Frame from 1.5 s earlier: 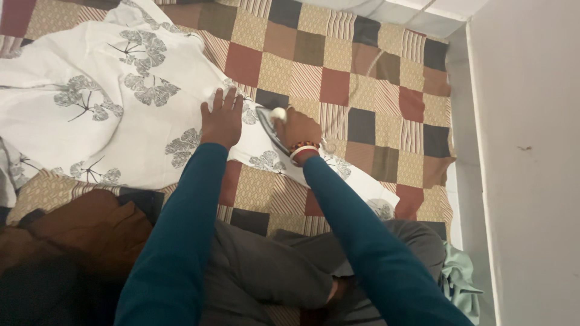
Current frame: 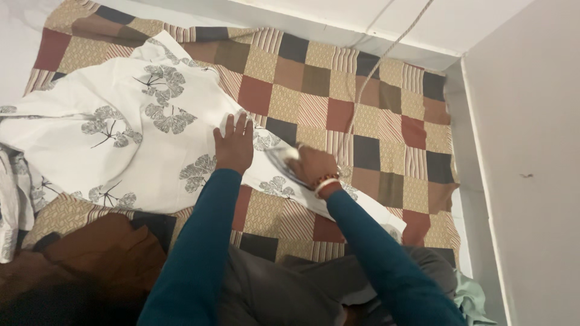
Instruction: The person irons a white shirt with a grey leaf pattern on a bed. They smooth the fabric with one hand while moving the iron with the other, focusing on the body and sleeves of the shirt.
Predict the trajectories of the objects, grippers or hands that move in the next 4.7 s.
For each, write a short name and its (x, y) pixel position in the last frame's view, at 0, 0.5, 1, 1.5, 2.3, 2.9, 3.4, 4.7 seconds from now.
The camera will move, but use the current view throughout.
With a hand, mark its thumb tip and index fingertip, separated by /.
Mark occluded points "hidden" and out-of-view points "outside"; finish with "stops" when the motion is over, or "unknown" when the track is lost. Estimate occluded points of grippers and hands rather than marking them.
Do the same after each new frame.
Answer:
white electric iron: (295, 165) (292, 174) (295, 174) (336, 193) (294, 177) (281, 160) (337, 168) (363, 121)
white shirt with grey leaf pattern: (150, 138) (150, 138) (150, 138) (150, 138) (150, 138) (150, 138) (150, 138) (151, 123)
left hand: (246, 140)/(248, 122) (249, 142)/(250, 124) (248, 143)/(250, 125) (248, 145)/(252, 125) (246, 150)/(251, 128) (247, 148)/(254, 125) (248, 150)/(254, 128) (274, 137)/(268, 125)
right hand: (289, 161)/(299, 152) (287, 169)/(298, 161) (292, 175)/(299, 163) (332, 193)/(338, 180) (288, 174)/(297, 162) (273, 155)/(286, 151) (330, 162)/(344, 153) (198, 63)/(208, 57)

